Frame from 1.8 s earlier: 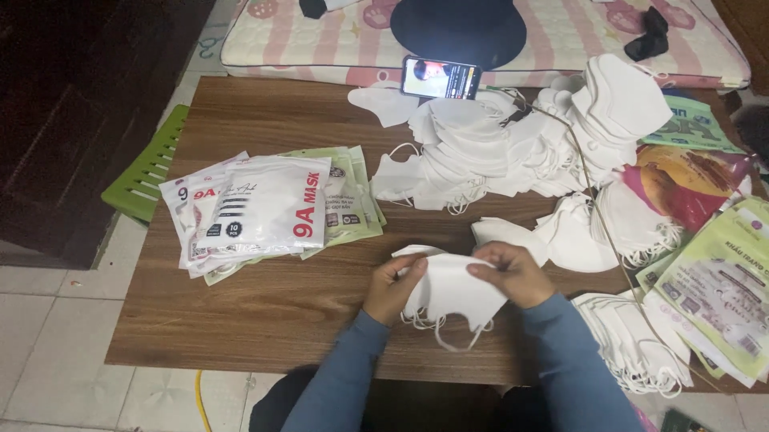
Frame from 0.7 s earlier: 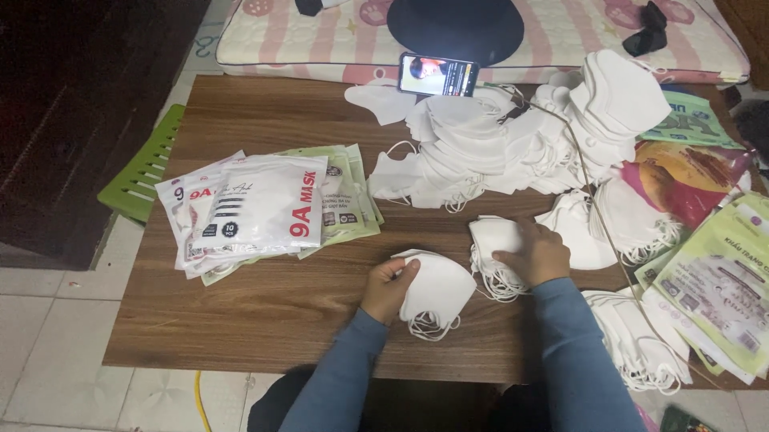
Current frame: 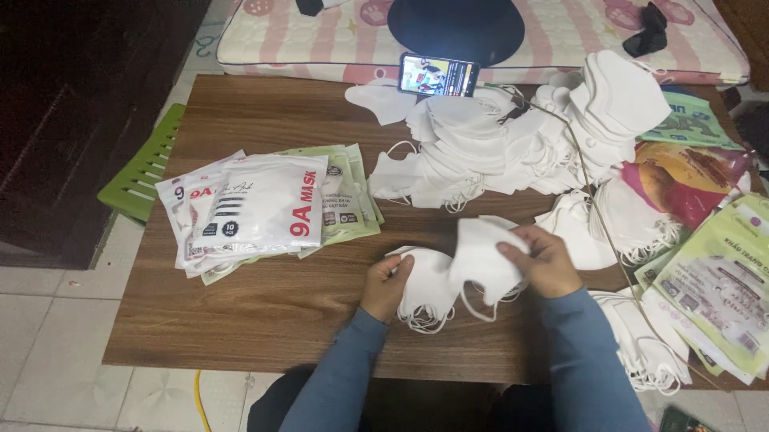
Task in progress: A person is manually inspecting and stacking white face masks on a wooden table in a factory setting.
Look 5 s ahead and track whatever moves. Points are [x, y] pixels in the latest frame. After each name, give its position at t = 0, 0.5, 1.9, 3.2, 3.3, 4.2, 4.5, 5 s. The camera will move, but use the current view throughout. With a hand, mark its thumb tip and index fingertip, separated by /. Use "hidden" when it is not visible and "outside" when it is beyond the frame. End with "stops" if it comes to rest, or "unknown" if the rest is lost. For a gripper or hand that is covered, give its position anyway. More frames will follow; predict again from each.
white face mask: [487, 258] [448, 286] [444, 285] [442, 286] [442, 286] hidden hidden hidden
white face mask: hidden [502, 241] [502, 241] [496, 243] [497, 243] [456, 291] [450, 293] [439, 284]
right hand: [495, 247]/[500, 235] [452, 272]/[454, 267] [496, 249]/[517, 222] [501, 248]/[512, 246] [503, 248]/[514, 244] [448, 291]/[453, 284] [442, 296]/[448, 290] [469, 256]/[476, 243]

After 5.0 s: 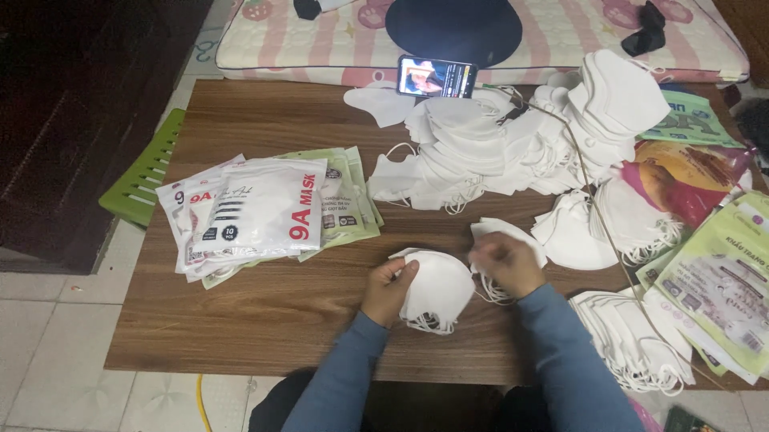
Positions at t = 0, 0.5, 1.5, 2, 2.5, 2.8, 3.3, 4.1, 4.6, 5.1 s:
white face mask: [507, 238] [497, 245] [456, 285] [446, 289] [443, 286] [444, 287] [437, 284] hidden hidden hidden
white face mask: hidden hidden [501, 240] [501, 240] [501, 240] [496, 243] [500, 246] [448, 283] stops
right hand: [469, 257]/[475, 244] [501, 253]/[520, 228] [457, 265]/[460, 260] [448, 271]/[451, 268] [493, 244]/[506, 228] [495, 252]/[519, 228] [515, 233]/[521, 225] [452, 269]/[453, 266] [456, 265]/[456, 256] [505, 253]/[523, 234]

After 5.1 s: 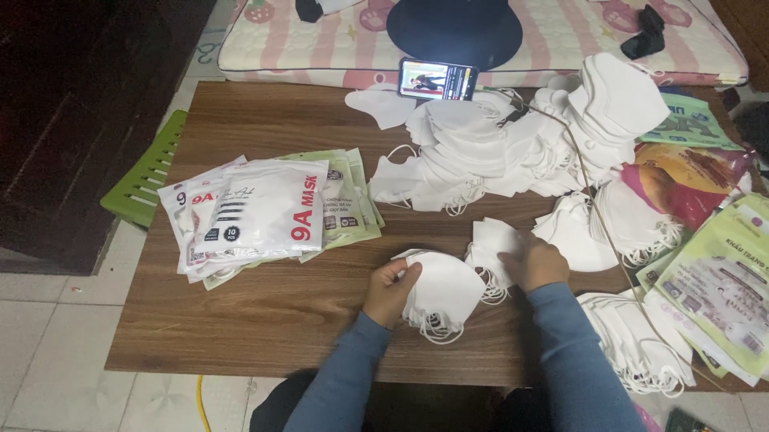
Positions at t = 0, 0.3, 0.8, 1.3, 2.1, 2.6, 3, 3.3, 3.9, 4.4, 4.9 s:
white face mask: [494, 245] [493, 245] [493, 245] [497, 245] [445, 282] [446, 286] [443, 285] [443, 285] [434, 282] hidden hidden
white face mask: hidden hidden hidden hidden [498, 246] [498, 246] [498, 246] [495, 249] [494, 249] [450, 282] [443, 283]
right hand: [504, 255]/[522, 236] [503, 254]/[524, 237] [507, 256]/[517, 241] [499, 241]/[506, 232] [448, 281]/[454, 274] [505, 249]/[517, 235] [508, 257]/[529, 237] [509, 257]/[527, 238] [507, 239]/[510, 235] [456, 270]/[458, 263] [446, 271]/[452, 258]

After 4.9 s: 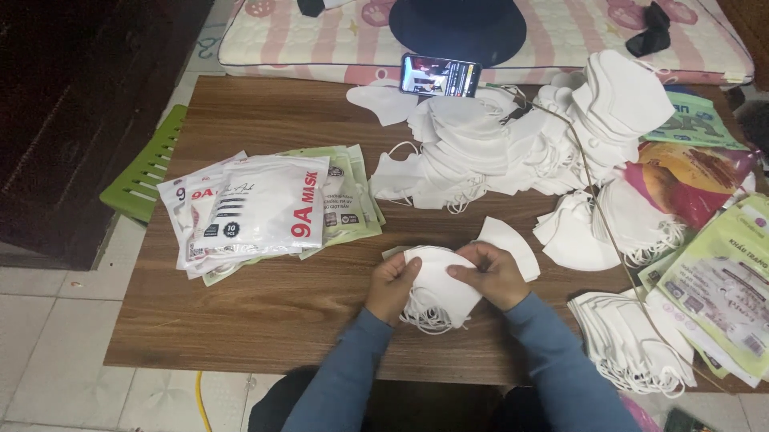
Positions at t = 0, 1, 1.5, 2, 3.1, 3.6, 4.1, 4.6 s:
white face mask: [509, 242] [509, 242] [501, 248] [501, 249] [447, 280] [448, 285] [432, 290] [413, 296]
white face mask: hidden hidden hidden hidden [490, 244] [497, 248] [496, 252] [476, 273]
left hand: [421, 259]/[428, 256] [421, 259]/[421, 249] [422, 259]/[424, 253] [422, 260]/[422, 252] [421, 260]/[424, 260] [421, 261]/[422, 262] [410, 254]/[409, 254] [416, 259]/[411, 257]
right hand: [448, 269]/[454, 257] [505, 249]/[522, 235] [512, 256]/[525, 235] [513, 241]/[519, 233] [497, 249]/[500, 238] [515, 255]/[527, 237] [520, 248]/[522, 239] [494, 257]/[496, 248]

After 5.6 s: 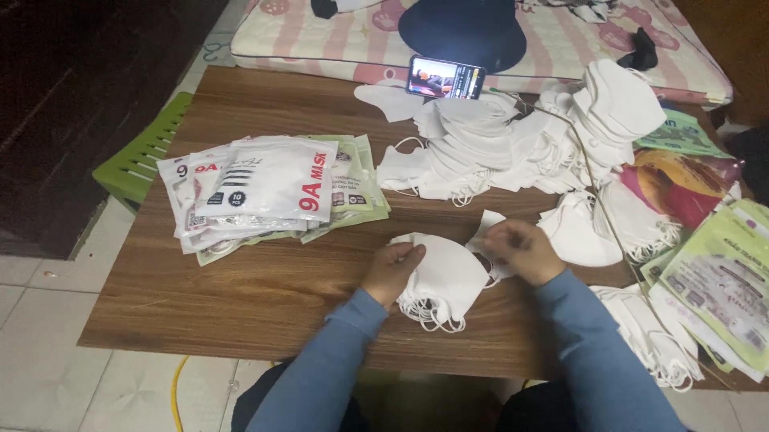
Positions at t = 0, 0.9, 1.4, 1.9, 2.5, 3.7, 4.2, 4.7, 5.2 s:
stack of white face masks: [439, 280] [442, 257] [445, 263] [451, 268] [411, 221] [509, 218] stops
white face mask: [488, 236] [501, 241] [455, 270] [453, 274] hidden hidden hidden hidden hidden
white face mask: hidden hidden hidden hidden hidden [499, 243] [475, 261] [450, 273] [435, 265]
white face mask: hidden hidden hidden hidden hidden hidden hidden [513, 236] [496, 243]
left hand: [430, 245]/[425, 249] [423, 237]/[414, 238] [431, 245]/[433, 243] [431, 248]/[436, 248] [378, 211]/[365, 213] [412, 237]/[418, 235] [418, 238]/[421, 237] [429, 244]/[433, 244] [420, 244]/[421, 245]
right hand: [483, 241]/[484, 235] [504, 236]/[507, 231] [457, 260]/[461, 259] [453, 267]/[457, 264] [415, 271]/[412, 255] [510, 240]/[514, 217] [481, 241]/[479, 232] [453, 252]/[454, 249] [492, 246]/[510, 217]

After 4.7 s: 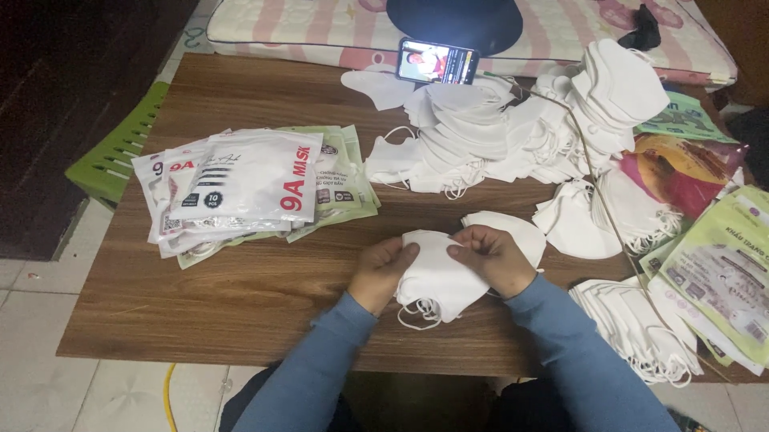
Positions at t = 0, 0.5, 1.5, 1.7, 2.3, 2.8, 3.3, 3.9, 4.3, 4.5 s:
white face mask: [445, 274] [429, 265] [407, 264] hidden hidden hidden hidden hidden hidden hidden
white face mask: [509, 234] [493, 239] [454, 266] [443, 272] [429, 266] [430, 268] [429, 267] [414, 264] hidden hidden
white face mask: hidden hidden [502, 235] [502, 235] [502, 235] [502, 235] [495, 240] [480, 256] [451, 270] [449, 270]
left hand: [422, 244]/[426, 243] [412, 243]/[414, 243] stops
right hand: [447, 251]/[448, 248] [488, 242]/[507, 210] [460, 245]/[459, 240] [447, 249]/[448, 246] [475, 234]/[478, 222] [492, 246]/[511, 212] [492, 244]/[512, 216] [476, 243]/[476, 233] [442, 255]/[447, 255] [439, 256]/[443, 254]

